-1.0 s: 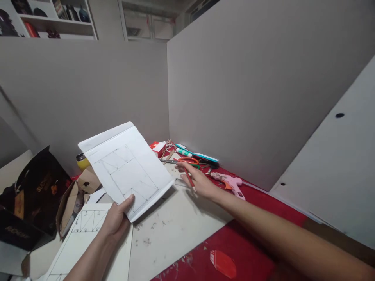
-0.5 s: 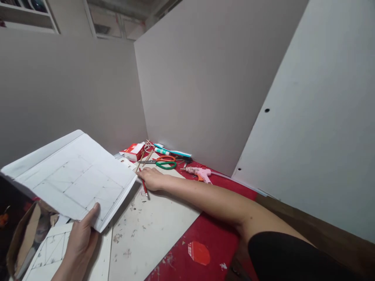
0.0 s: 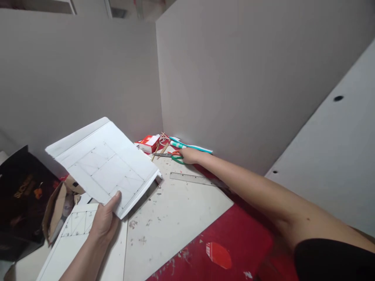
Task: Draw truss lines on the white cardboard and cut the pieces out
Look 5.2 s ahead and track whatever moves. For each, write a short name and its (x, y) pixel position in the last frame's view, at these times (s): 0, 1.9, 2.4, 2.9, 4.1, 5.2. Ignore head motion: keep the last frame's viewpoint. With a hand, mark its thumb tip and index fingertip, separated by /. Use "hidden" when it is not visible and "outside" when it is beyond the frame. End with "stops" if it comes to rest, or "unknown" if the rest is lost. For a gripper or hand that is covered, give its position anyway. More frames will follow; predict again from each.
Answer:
white cardboard with truss drawing: (105, 166) (99, 164) (73, 164) (56, 184) (55, 192) (54, 196)
scissors with green and red handles: (172, 155) (188, 236) (185, 238) (162, 256) (154, 254) (152, 252)
left hand: (115, 188)/(116, 185) (120, 198)/(122, 200) (114, 196)/(123, 199) (129, 213)/(123, 193) (124, 214)/(144, 221) (120, 204)/(143, 221)
right hand: (177, 159)/(177, 155) (188, 235)/(179, 234) (181, 243)/(170, 231) (165, 277)/(152, 245) (158, 273)/(150, 254) (159, 265)/(152, 259)

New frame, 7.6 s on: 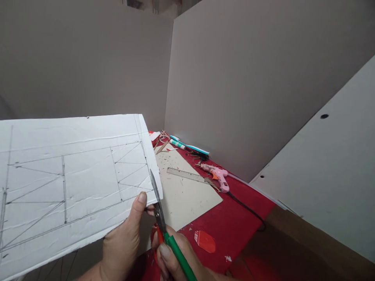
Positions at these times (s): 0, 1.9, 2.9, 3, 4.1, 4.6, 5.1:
white cardboard with truss drawing: (76, 187) (128, 184) (123, 200) (120, 203) (116, 209) stops
scissors with green and red handles: (162, 229) (183, 191) (177, 204) (177, 202) (178, 210) stops
left hand: (140, 193)/(143, 206) (124, 153)/(105, 130) (122, 172)/(116, 167) unknown
right hand: (158, 247)/(155, 252) (184, 193)/(186, 208) (179, 209)/(189, 220) (181, 206)/(189, 220) (179, 220)/(179, 226) stops

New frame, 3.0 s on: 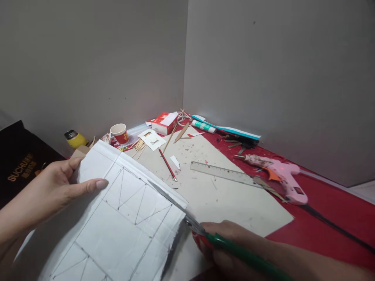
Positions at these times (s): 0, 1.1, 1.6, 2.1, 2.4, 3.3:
white cardboard with truss drawing: (105, 229) (102, 235) (102, 238) (102, 237) (104, 240) (105, 242)
right hand: (215, 254)/(231, 271) (208, 257)/(207, 262) (211, 261)/(209, 263) (210, 263)/(207, 259) (211, 261)/(208, 261) (209, 257)/(218, 266)

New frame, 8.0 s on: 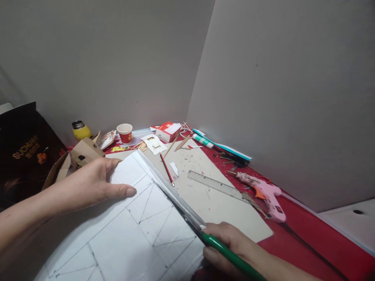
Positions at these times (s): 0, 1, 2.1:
white cardboard with truss drawing: (117, 238) outside (146, 171)
scissors with green and red handles: (199, 233) (230, 189) (262, 174)
left hand: (131, 197)/(140, 180) (142, 211)/(135, 194) (143, 222)/(143, 227)
right hand: (200, 253)/(217, 257) (211, 226)/(211, 215) (223, 191)/(202, 167)

